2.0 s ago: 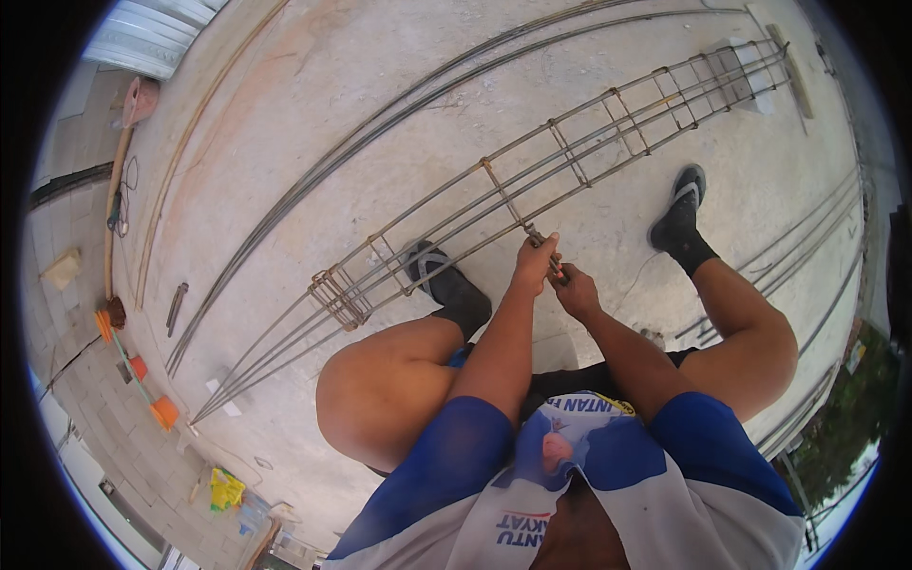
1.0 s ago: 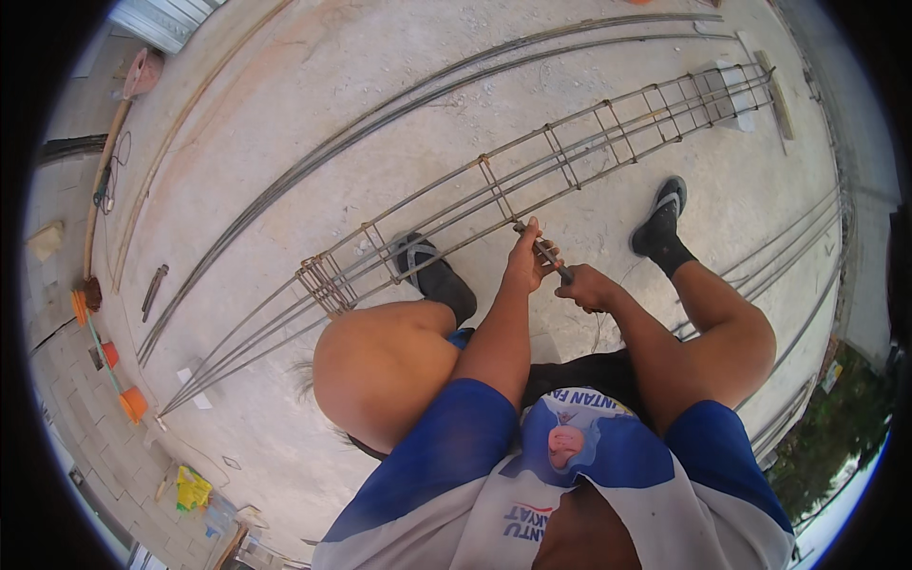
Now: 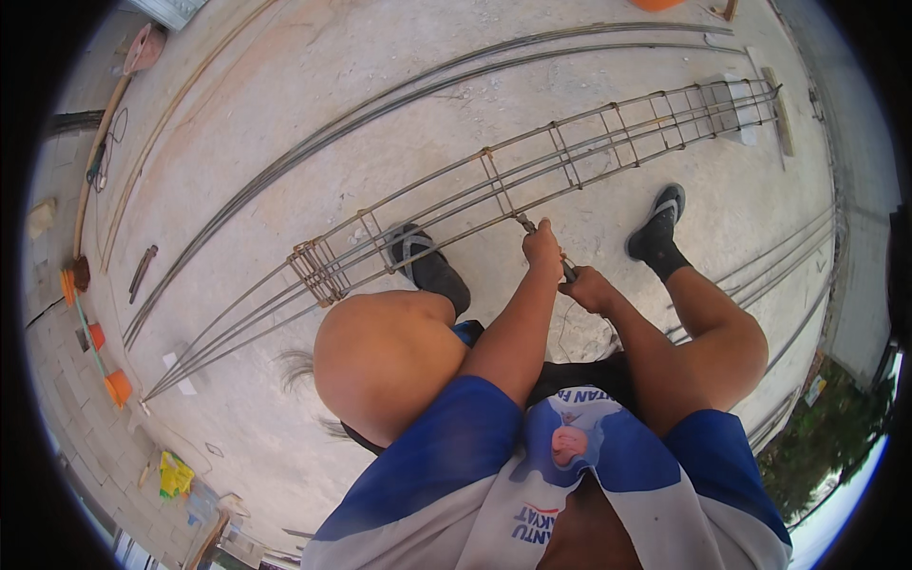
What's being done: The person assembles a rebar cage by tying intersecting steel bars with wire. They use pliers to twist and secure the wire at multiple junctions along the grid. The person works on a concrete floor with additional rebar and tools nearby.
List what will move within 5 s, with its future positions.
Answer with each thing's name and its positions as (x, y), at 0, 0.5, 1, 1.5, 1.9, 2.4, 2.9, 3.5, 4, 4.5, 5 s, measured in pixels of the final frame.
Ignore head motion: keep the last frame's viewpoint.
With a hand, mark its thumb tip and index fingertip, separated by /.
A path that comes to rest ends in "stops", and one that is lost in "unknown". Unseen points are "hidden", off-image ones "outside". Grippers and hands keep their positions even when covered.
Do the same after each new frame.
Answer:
long-handled steel pliers: (554, 254) (552, 255) (551, 261) (555, 256) (564, 268) (538, 82) (273, 91) (271, 92) (345, 54) (520, 47) (581, 65)
single strand of tie wire: (564, 328) (571, 348) (574, 328) (561, 324) (555, 309) (611, 187) (615, 124) (574, 157) hidden hidden hidden
left hand: (545, 215)/(548, 231) (547, 226)/(547, 232) (537, 220)/(544, 237) (547, 221)/(549, 233) (561, 222)/(560, 223) outside (182, 58)/(189, 65) (193, 89)/(210, 82) (267, 6)/(287, 11) (406, 68)/(357, 45) (429, 393)/(427, 393)
right hand: (560, 287)/(573, 288) (562, 295)/(578, 281) (567, 297)/(565, 290) (555, 303)/(558, 297) (562, 305)/(569, 305) (617, 207)/(611, 199) (730, 175)/(722, 169) (709, 220)/(709, 208) (477, 113)/(482, 25) (528, 85)/(533, 73) (593, 95)/(608, 88)

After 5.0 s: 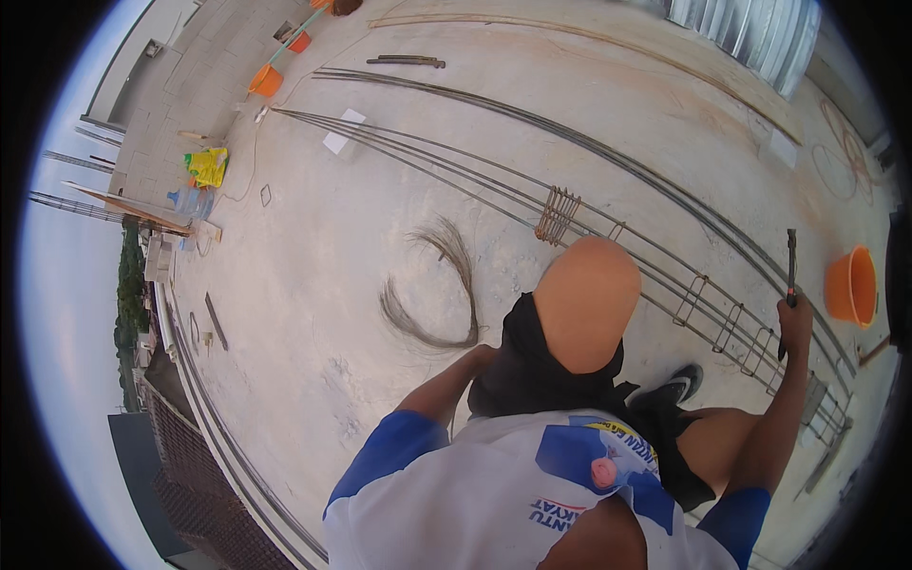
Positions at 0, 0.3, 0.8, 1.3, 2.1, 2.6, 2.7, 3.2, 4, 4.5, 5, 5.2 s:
long-handled steel pliers: (791, 285) (784, 320) (780, 355) (769, 330) (759, 253) (739, 234) (741, 243) (740, 279) (723, 386) (721, 408) (721, 408) (716, 402)
U-shaped bundle of tie wire: (442, 292) (445, 309) (445, 302) (309, 258) (349, 214) stops
bunch of rusty square stirrups: (557, 215) (557, 215) (557, 215) (557, 215) (557, 215) (557, 215) (557, 215) (557, 215) (559, 212) (506, 189) (479, 174) (479, 174)
square steel stirrup: (614, 232) (614, 232) (614, 232) (614, 232) (614, 232) (614, 232) (614, 232) (614, 232) (614, 232) (614, 232) (614, 232) (608, 255)
gray seat block: hidden hidden hidden hidden hidden (571, 348) (549, 353) (527, 370) hidden hidden hidden hidden
left hand: (512, 357)/(501, 359) (499, 346)/(479, 339) (479, 315)/(475, 324) (322, 257)/(315, 267) (578, 402)/(566, 415) (597, 444)/(594, 475) (550, 401)/(543, 418) (484, 334)/(479, 334) (560, 243)/(569, 212) (493, 212)/(510, 188) (581, 260)/(613, 225) (596, 276)/(631, 241)
right hand: (784, 303)/(790, 309) (777, 334)/(782, 340) (776, 367)/(783, 372) (767, 343)/(775, 347) (757, 262)/(763, 270) (740, 243)/(748, 249) (742, 252)/(751, 258) (741, 291)/(748, 298) (715, 405)/(723, 413) (712, 425)/(717, 433) (712, 422)/(716, 433) (708, 417)/(712, 427)

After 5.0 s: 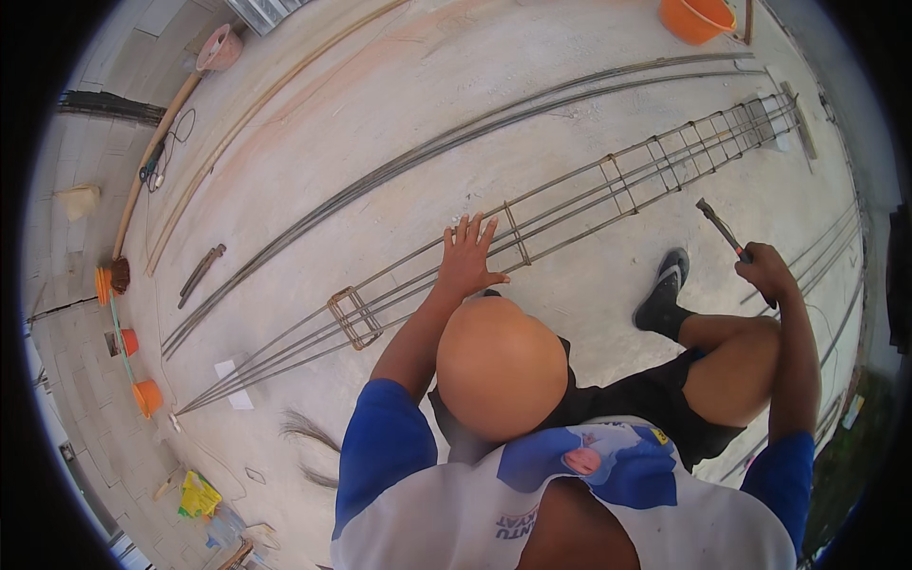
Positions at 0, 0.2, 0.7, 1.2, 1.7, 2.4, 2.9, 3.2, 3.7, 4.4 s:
square steel stirrup: (516, 234) (517, 245) (566, 220) (572, 217) (576, 212) (576, 212) (568, 211) stops
square steel stirrup: (458, 253) (458, 253) (458, 253) (458, 253) (458, 253) (458, 253) (458, 253) (460, 253) (476, 249) (500, 240)
left hand: (503, 275)/(490, 219) (527, 268)/(517, 209) (570, 246)/(570, 184) (578, 240)/(574, 181) (582, 238)/(571, 180) (583, 238)/(571, 177) (551, 217)/(533, 187) (470, 268)/(452, 268) (479, 259)/(471, 260) (506, 250)/(501, 250)
right hand: (743, 265)/(750, 264) (737, 267)/(744, 265) (743, 275)/(749, 276) stops

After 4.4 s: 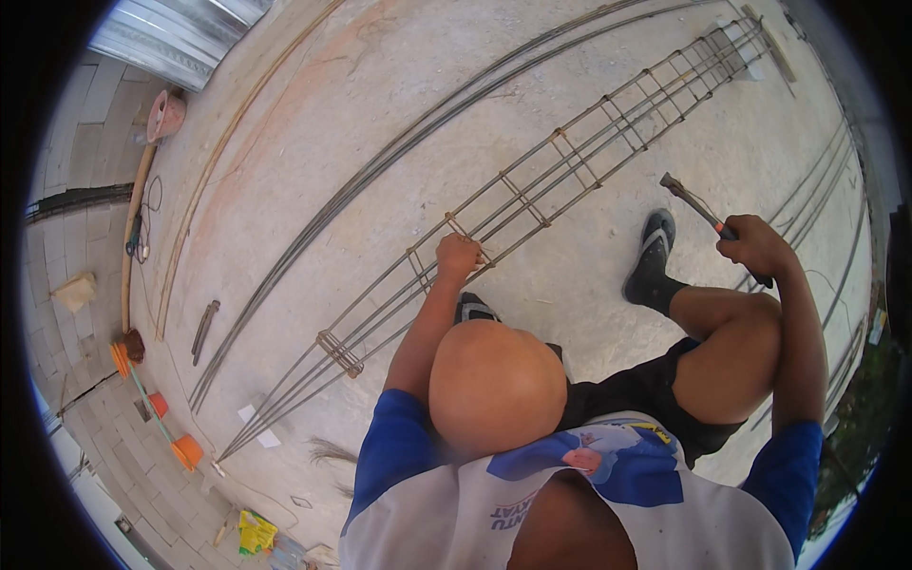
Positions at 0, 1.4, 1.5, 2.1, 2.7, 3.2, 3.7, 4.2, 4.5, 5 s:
long-handled steel pliers: (714, 222) (719, 227) (717, 227) (703, 210) (699, 211) (702, 215) (645, 181) (651, 182) (643, 196) (659, 293)
square steel stirrup: (419, 271) (419, 271) (419, 271) (418, 275) (406, 286) (412, 286) stops
gray seat block: hidden hidden hidden hidden hidden hidden (553, 370) (579, 389) stops
left hand: (475, 249)/(471, 250) (528, 220)/(502, 184) (513, 220)/(488, 192) (425, 277)/(422, 283) (416, 285)/(415, 289) (425, 300)/(422, 308) (500, 406)/(496, 410) (519, 432)/(515, 435) (512, 423)/(506, 423) (490, 350)/(468, 297)
right hand: (726, 246)/(736, 247) (727, 249)/(735, 249) (728, 250)/(735, 250) (718, 234)/(725, 232) (717, 233)/(725, 232) (718, 238)/(728, 236) (665, 201)/(670, 195) (663, 198)/(673, 200) (662, 212)/(671, 206) (671, 291)/(683, 257)

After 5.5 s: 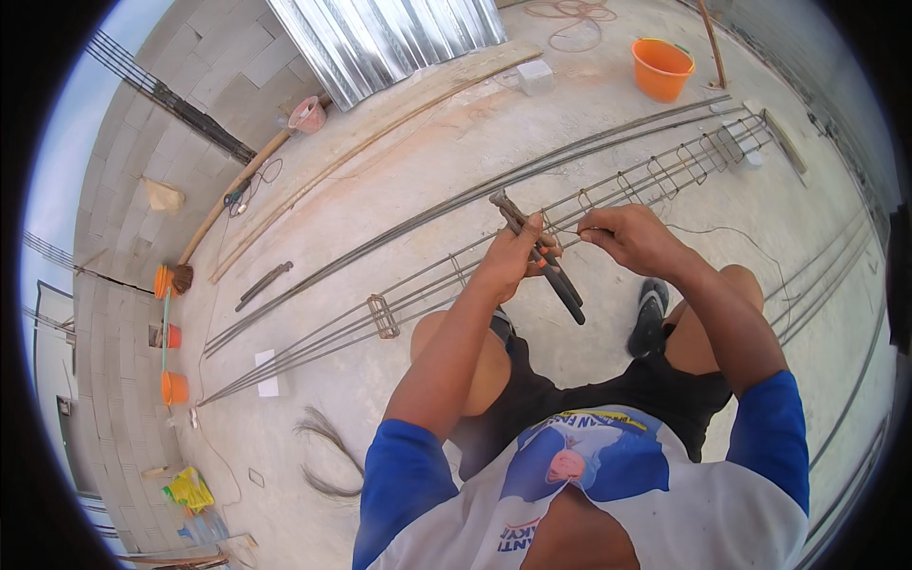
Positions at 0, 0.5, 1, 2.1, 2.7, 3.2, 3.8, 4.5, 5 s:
long-handled steel pliers: (537, 254) (428, 241) (421, 305) (429, 292) stops
single strand of tie wire: (684, 229) (609, 185) (621, 224) (577, 226) (589, 249) (576, 264) (564, 261) stops
left hand: (538, 215)/(546, 230) (437, 220)/(440, 217) (427, 287)/(415, 289) (521, 196)/(529, 210) (539, 235)/(530, 234) (559, 257)/(552, 246) (558, 259)/(554, 250) (557, 257)/(557, 251) (559, 252)/(559, 258)
right hand: (589, 233)/(592, 224) (605, 192)/(608, 189) (645, 221)/(649, 221) (612, 240)/(603, 231) (608, 265)/(597, 260) (587, 279)/(581, 274) (564, 263)/(561, 265) stops

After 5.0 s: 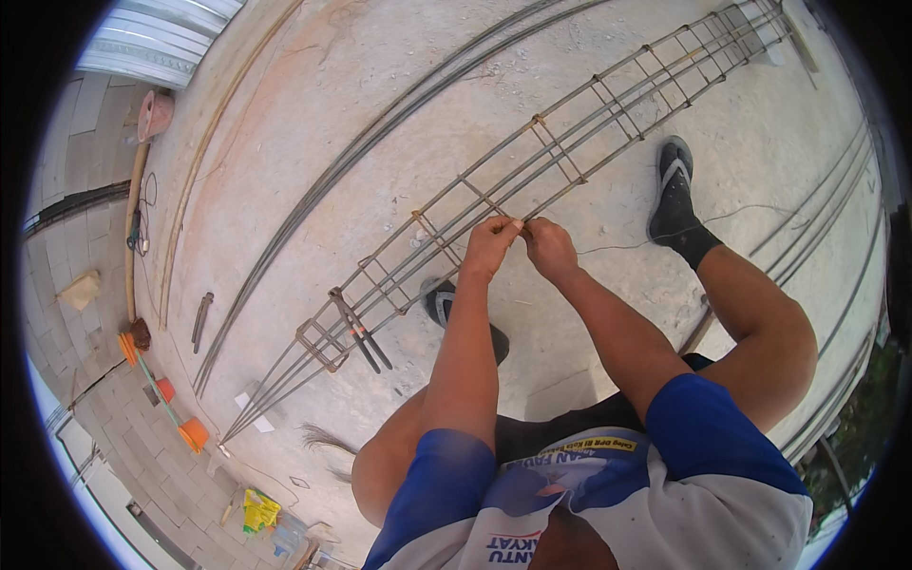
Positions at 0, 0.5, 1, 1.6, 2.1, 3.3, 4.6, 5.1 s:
left hand: (517, 224)/(517, 225) (512, 231)/(514, 237) (508, 227)/(511, 229) (506, 247)/(495, 243) (507, 241)/(498, 229) (496, 223)/(496, 225) (512, 229)/(517, 227) (518, 227)/(515, 230)
right hand: (526, 233)/(524, 231) (529, 229)/(527, 226) (520, 241)/(520, 236) (517, 236)/(525, 237) (517, 237)/(523, 237) (516, 234)/(527, 236) (517, 235)/(528, 237) (535, 257)/(539, 256)

